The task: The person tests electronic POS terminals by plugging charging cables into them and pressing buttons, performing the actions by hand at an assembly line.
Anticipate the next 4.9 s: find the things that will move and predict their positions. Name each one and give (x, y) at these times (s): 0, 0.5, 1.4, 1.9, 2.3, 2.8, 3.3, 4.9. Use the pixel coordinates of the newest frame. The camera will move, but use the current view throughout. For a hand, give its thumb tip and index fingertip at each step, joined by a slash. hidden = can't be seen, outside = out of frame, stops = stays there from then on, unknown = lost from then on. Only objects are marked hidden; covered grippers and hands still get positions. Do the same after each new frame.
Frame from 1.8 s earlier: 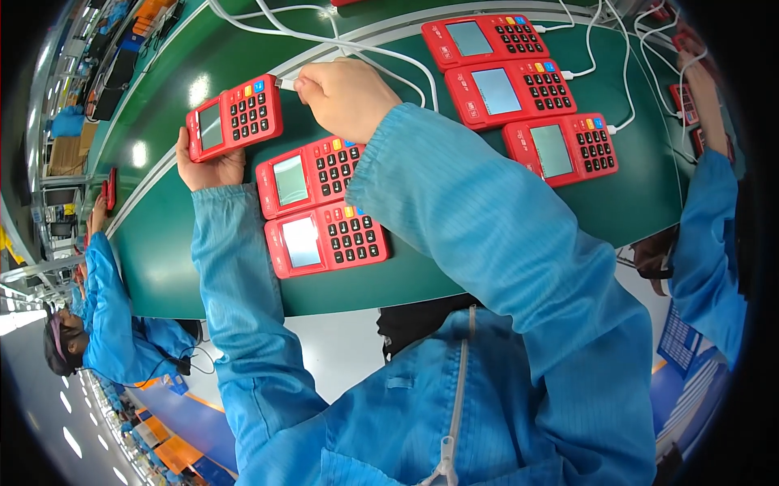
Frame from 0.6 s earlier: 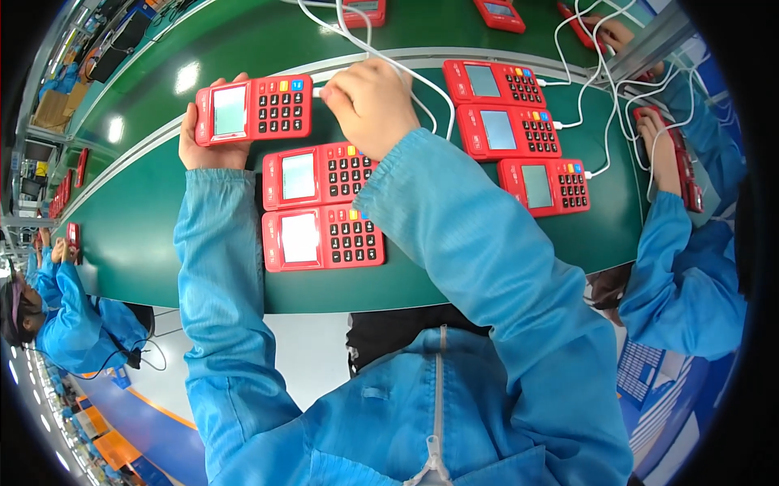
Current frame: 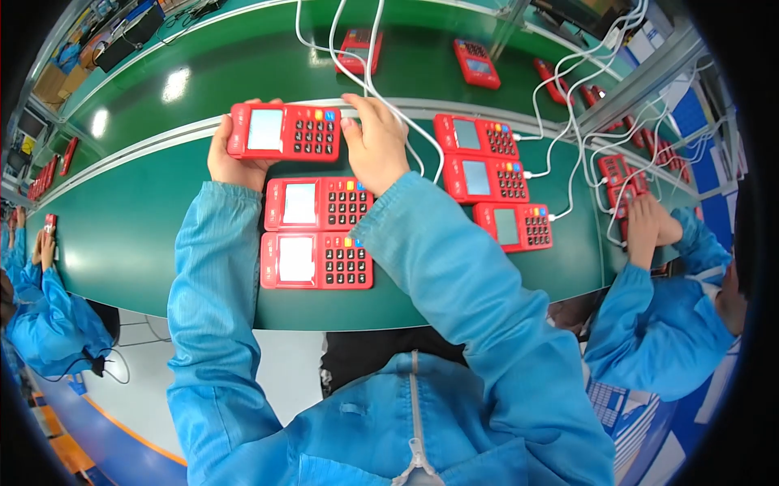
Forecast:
red POS terminal: (285, 132) (308, 136) (320, 145) (316, 148) (321, 155) stops
white charging cable: (359, 63) (402, 76) stops
left hand: (221, 115)/(257, 99) (255, 112)/(284, 103) (297, 145)/(282, 116) (294, 152)/(292, 131) (292, 148)/(299, 135) stops

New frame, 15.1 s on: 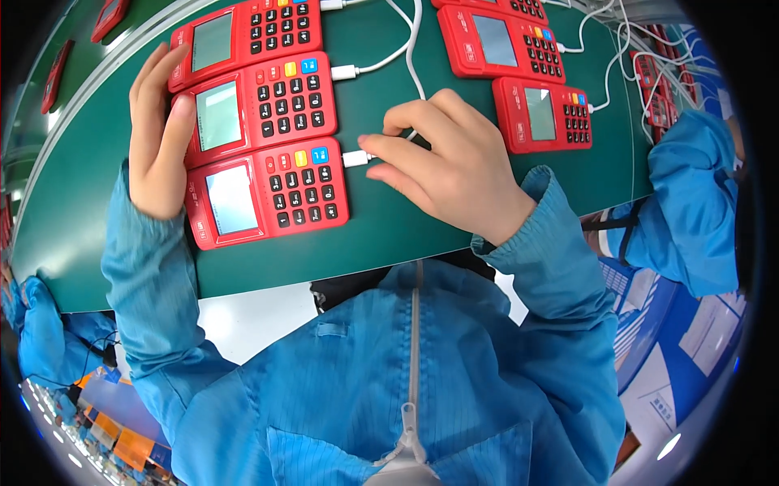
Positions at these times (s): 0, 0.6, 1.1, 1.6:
white charging cable: (402, 18) (402, 18) (402, 18) outside
left hand: (177, 103)/(183, 53) (193, 129)/(190, 66) (174, 127)/(171, 71) (210, 146)/(189, 72)
right hand: (383, 175)/(380, 148) (374, 163)/(377, 154) (372, 149)/(368, 128) (366, 85)/(366, 82)

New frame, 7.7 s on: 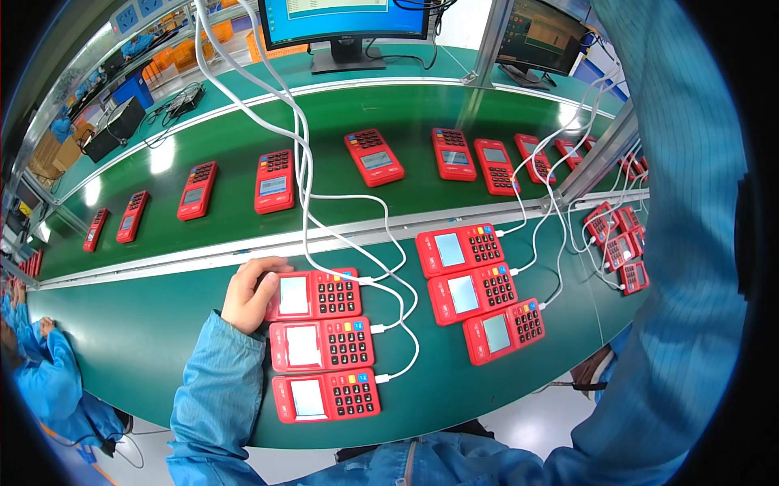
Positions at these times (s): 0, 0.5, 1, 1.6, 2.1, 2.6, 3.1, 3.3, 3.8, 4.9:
white charging cable: (392, 293) (392, 293) (392, 293) (381, 321) (366, 313) (364, 312) (378, 311) (370, 314) (383, 311) (372, 295)
left hand: (273, 277)/(281, 264) (279, 270)/(286, 258) (281, 253)/(290, 245) (235, 257)/(246, 247) (225, 252)/(237, 241) (225, 251)/(236, 239) (236, 252)/(245, 240) (232, 256)/(240, 245) (256, 260)/(264, 251) (251, 214)/(258, 198)

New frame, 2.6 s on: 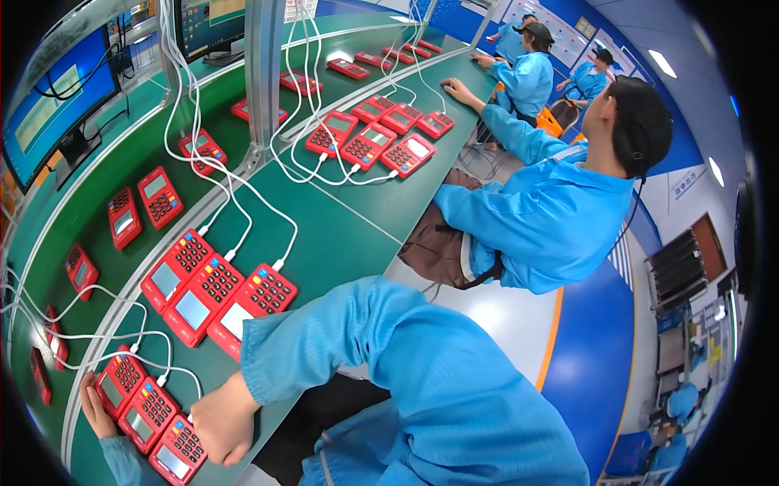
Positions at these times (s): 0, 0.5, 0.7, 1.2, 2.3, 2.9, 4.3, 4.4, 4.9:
white charging cable: (164, 368) (170, 362) (166, 367) (170, 360) (155, 353) (144, 334) (146, 348) stops
left hand: (87, 386)/(88, 371) (91, 382)/(92, 368) (91, 387)/(92, 374) (100, 379)/(102, 367) (76, 346)/(74, 330) (94, 365)/(91, 353) (95, 375)/(97, 363) (95, 375)/(97, 363) (88, 368)/(89, 355)
right hand: (233, 462)/(230, 445) (234, 460)/(235, 442) (234, 460)/(231, 444) (242, 454)/(238, 441) (181, 435)/(184, 431) (162, 407)/(168, 402) (168, 414)/(179, 405) stops

